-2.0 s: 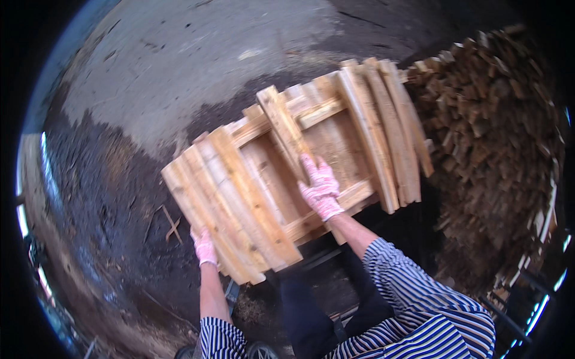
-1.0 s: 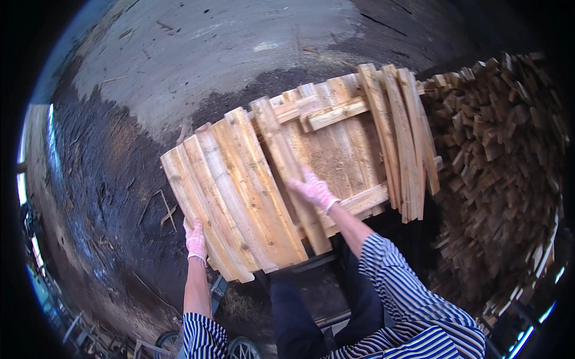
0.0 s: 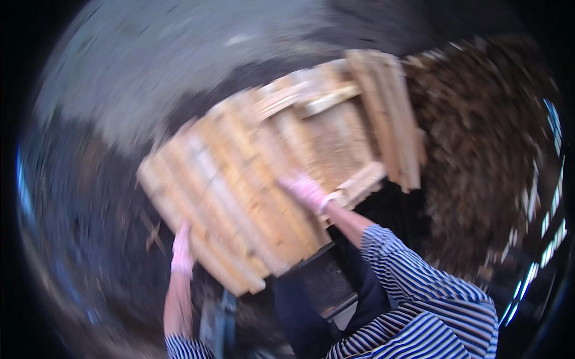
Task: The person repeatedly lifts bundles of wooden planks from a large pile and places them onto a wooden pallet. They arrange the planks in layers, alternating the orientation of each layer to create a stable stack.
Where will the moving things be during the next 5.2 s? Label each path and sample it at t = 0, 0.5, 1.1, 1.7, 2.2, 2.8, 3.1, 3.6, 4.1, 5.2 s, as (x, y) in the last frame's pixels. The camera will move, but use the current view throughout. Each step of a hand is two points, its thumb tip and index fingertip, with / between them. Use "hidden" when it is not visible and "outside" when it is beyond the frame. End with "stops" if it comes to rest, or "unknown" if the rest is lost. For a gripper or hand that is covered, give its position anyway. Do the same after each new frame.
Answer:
wooden plank: (377, 117) (378, 118) (377, 117) (333, 138) (301, 162) stops
wooden plank: hidden (394, 121) (394, 121) (394, 121) (389, 116) (371, 109) (316, 148) (305, 153) (302, 156) (291, 161)
wooden plank: hidden hidden hidden (402, 108) (402, 108) (402, 108) (402, 108) (402, 108) (402, 108) (361, 121)
left hand: (185, 222)/(191, 219) (203, 210)/(167, 188) (286, 179)/(244, 147) (292, 194)/(247, 157) (288, 202)/(245, 159) (286, 205)/(241, 161) (288, 203)/(244, 159) stops
right hand: (281, 186)/(285, 172) (382, 119)/(399, 110) (383, 127)/(389, 111) (326, 154)/(338, 129) (363, 122)/(386, 104) (363, 118)/(370, 96) (305, 146)/(311, 122) (311, 155)/(315, 126) (309, 152)/(317, 122) (322, 146)/(322, 129)

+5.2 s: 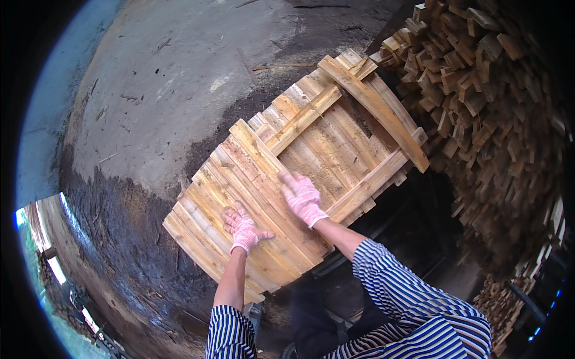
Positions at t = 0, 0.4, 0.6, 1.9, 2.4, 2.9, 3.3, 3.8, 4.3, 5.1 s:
wooden plank: (281, 177) (294, 174) (294, 174) hidden hidden hidden hidden hidden hidden hidden
wooden plank: (378, 110) (380, 108) (321, 136) hidden hidden hidden hidden hidden hidden hidden
left hand: (273, 236)/(232, 206) (273, 234)/(234, 202) (264, 243)/(227, 213) (524, 188)/(508, 161) (551, 147)/(536, 133) unknown
right hand: (284, 188)/(285, 169) (373, 118)/(375, 94) (318, 155)/(320, 132) unknown

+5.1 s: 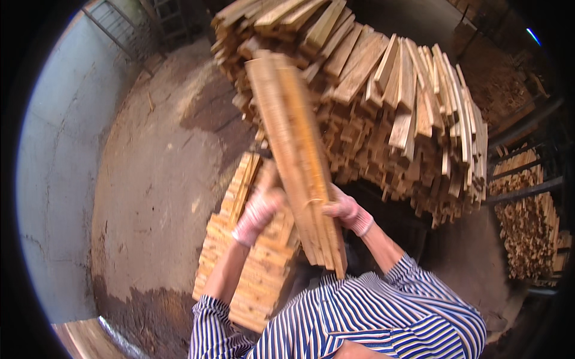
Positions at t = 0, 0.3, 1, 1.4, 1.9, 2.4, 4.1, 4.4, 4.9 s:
bundle of wooden planks: (296, 162) (179, 230) (211, 264) (239, 266) (236, 252) (238, 244) hidden hidden hidden
wooden plank: hidden hidden hidden hidden hidden hidden (378, 55) (383, 39) (383, 39)
bundle of wooden planks: hidden hidden hidden hidden hidden hidden (401, 64) (393, 83) (397, 80)
left hand: (288, 190)/(287, 168) (202, 251)/(201, 236) (225, 276)/(225, 268) (232, 268)/(234, 261) (226, 250)/(238, 246) (226, 246)/(238, 242) (355, 92)/(348, 92) (378, 108)/(376, 98) (279, 27)/(274, 5)
right hand: (320, 212)/(301, 179) (228, 272)/(225, 228) (238, 279)/(228, 250) (245, 237)/(240, 226) (242, 243)/(240, 221) (241, 251)/(233, 236) (393, 95)/(401, 91) (380, 107)/(366, 108) (379, 109)/(366, 110)

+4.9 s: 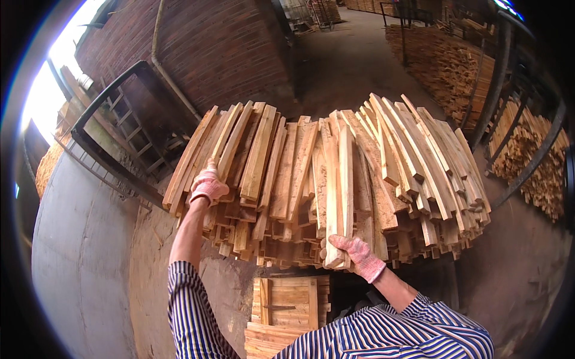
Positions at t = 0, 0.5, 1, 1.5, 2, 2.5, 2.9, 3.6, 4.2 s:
bundle of wooden planks: (340, 196) (277, 203) (302, 250) (226, 323) outside (280, 356) (291, 350) (286, 344) (277, 313)
left hand: (220, 189)/(207, 163) (283, 259)/(265, 246) (307, 288)/(312, 277) (235, 341)/(237, 332) outside outside/(277, 354) (281, 357)/(282, 349) (271, 348)/(279, 339) (298, 336)/(273, 336)
right hand: (330, 242)/(321, 244) (291, 264)/(303, 228) (315, 316)/(329, 287) outside/(269, 333) outside outside/(275, 344) (286, 333)/(278, 326) (284, 335)/(276, 318) (284, 323)/(278, 312)

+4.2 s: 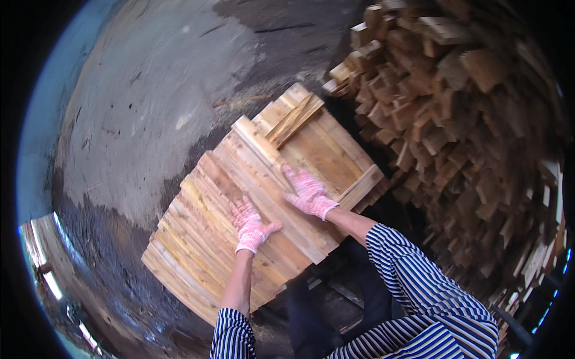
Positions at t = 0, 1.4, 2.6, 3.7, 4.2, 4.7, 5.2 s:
bundle of wooden planks: hidden hidden (268, 285) (281, 226) (290, 190) (309, 162) hidden

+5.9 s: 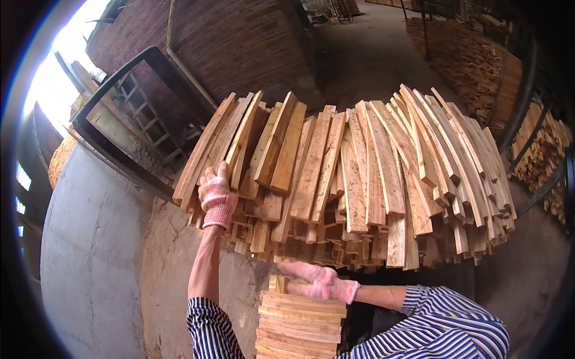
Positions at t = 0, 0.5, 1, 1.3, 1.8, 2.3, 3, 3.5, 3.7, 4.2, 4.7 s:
bundle of wooden planks: (237, 141) (227, 270) (239, 351) (263, 349) (303, 335) (281, 314) (295, 289) (304, 284) stops
bundle of wooden planks: (203, 146) (203, 146) (203, 146) (203, 146) (203, 146) (203, 146) (203, 146) (203, 146) (211, 143) (203, 162) (233, 291)
left hand: (227, 196)/(222, 164) (264, 346)/(237, 328) (258, 355)/(251, 346) (263, 356)/(264, 350) (281, 332)/(292, 326) (277, 316)/(285, 312) (285, 302)/(270, 301) (198, 178)/(175, 166) (207, 177)/(187, 169) (205, 198)/(184, 195) (254, 347)/(226, 334)
right hand: (293, 289)/(283, 258) (232, 275)/(223, 278) outside/(267, 344) outside/(279, 345) (302, 298)/(297, 283) (296, 316)/(293, 311) (306, 304)/(295, 293) (323, 306)/(324, 288) (314, 302)/(313, 286) (274, 305)/(268, 288) (235, 326)/(230, 311)

